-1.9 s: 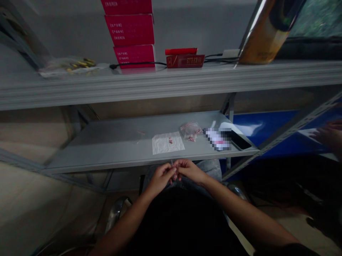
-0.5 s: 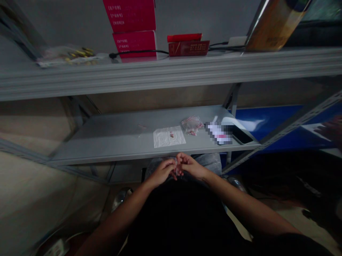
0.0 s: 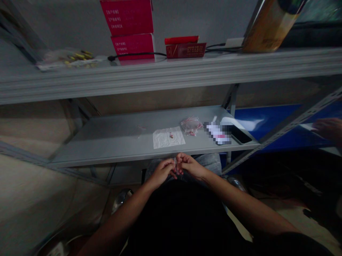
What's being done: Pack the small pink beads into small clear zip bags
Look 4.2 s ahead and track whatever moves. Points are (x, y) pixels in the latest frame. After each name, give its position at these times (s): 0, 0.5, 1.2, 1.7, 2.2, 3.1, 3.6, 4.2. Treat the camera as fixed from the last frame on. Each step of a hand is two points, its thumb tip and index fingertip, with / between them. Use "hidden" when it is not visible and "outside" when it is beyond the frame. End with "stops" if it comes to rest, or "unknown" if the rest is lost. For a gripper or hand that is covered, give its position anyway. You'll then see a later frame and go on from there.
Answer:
small clear zip bag: (176, 166) (173, 163) (174, 163) (164, 154) (158, 133) (153, 124) (138, 126) (141, 130)
left hand: (176, 164)/(178, 168) (178, 170)/(176, 156) (174, 160)/(177, 158) (168, 155)/(169, 151) (161, 136)/(161, 133) (159, 119)/(159, 123) (142, 126)/(139, 125) (145, 130)/(138, 127)
right hand: (177, 167)/(179, 163) (180, 165)/(181, 161) (179, 161)/(179, 165) (180, 157)/(179, 149) (163, 145)/(165, 129) (162, 143)/(165, 128) (162, 142)/(165, 129) (167, 135)/(168, 123)

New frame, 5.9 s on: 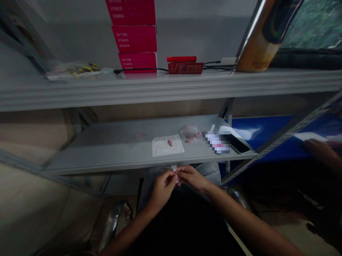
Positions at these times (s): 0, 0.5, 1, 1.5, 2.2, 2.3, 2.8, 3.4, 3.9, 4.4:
small clear zip bag: (176, 174) (176, 174) (175, 177) (177, 178) (177, 177) (178, 175) (175, 176) (174, 178) (156, 149) (159, 141)
left hand: (177, 176)/(178, 180) (175, 171)/(175, 175) (176, 175)/(176, 181) (177, 178)/(177, 184) (171, 173)/(169, 179) (171, 174)/(171, 172) (179, 181)/(178, 167) (174, 170)/(177, 171) (161, 151)/(161, 147) (161, 146)/(160, 144)
right hand: (175, 174)/(174, 177) (176, 172)/(176, 175) (176, 178)/(176, 180) (176, 180)/(176, 182) (179, 177)/(181, 180) (179, 175)/(181, 179) (180, 174)/(181, 178) (178, 174)/(178, 178) (172, 154)/(172, 140) (159, 153)/(162, 137)

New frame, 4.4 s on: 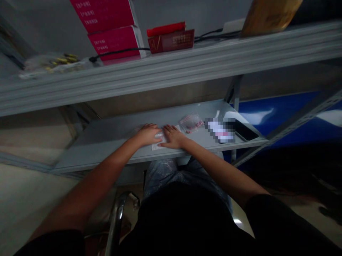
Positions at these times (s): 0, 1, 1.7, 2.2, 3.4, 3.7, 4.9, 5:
small clear zip bag: (158, 134) hidden (137, 133) stops
small clear zip bag: hidden hidden hidden hidden (177, 175) (176, 175) (174, 169) (174, 171)
right hand: (159, 146)/(162, 129) (159, 146)/(161, 129) (164, 135)/(165, 125) (188, 124)/(185, 122) (175, 174)/(174, 164) (174, 175)/(173, 165) (174, 171)/(175, 167) (173, 173)/(175, 172)

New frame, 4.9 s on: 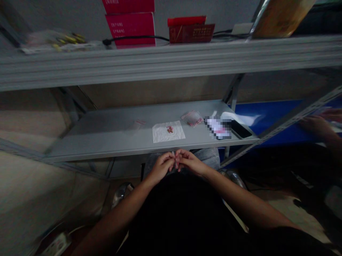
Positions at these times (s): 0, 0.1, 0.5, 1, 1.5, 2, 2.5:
left hand: (176, 160)/(176, 163) (176, 160)/(176, 163) (176, 161)/(175, 165) (174, 160)/(174, 165) (181, 168)/(178, 150) (174, 154)/(177, 154) (173, 153)/(176, 155)
right hand: (176, 161)/(176, 158) (175, 163)/(176, 163) (176, 164)/(176, 167) (177, 161)/(179, 166) (179, 158)/(182, 163) (179, 160)/(177, 159) (179, 157)/(179, 158)

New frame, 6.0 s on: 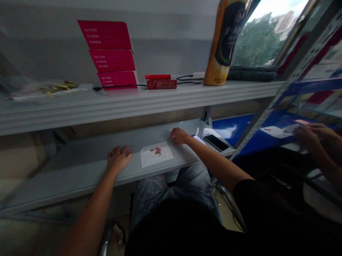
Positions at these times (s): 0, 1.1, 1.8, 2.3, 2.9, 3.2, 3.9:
left hand: (131, 153)/(125, 148) (168, 181)/(168, 187) (167, 180)/(167, 184) (166, 183)/(166, 189) (167, 181)/(168, 190) (165, 181)/(165, 190) (170, 185)/(167, 172)
right hand: (174, 138)/(172, 138) (169, 179)/(170, 175) (166, 185)/(165, 182) (165, 184)/(167, 181) (167, 186)/(169, 189) (167, 184)/(169, 186) (169, 178)/(172, 182)

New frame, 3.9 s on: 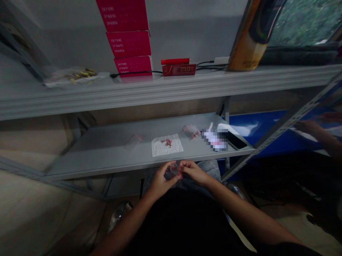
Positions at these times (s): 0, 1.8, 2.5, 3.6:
small clear zip bag: (174, 171) (173, 173) (172, 169) (159, 141)
left hand: (178, 175)/(176, 163) (172, 168)/(177, 164) (176, 171)/(176, 165) (156, 143)/(159, 142)
right hand: (177, 169)/(181, 173) (178, 170)/(177, 171) (178, 169)/(176, 171) (161, 152)/(162, 138)

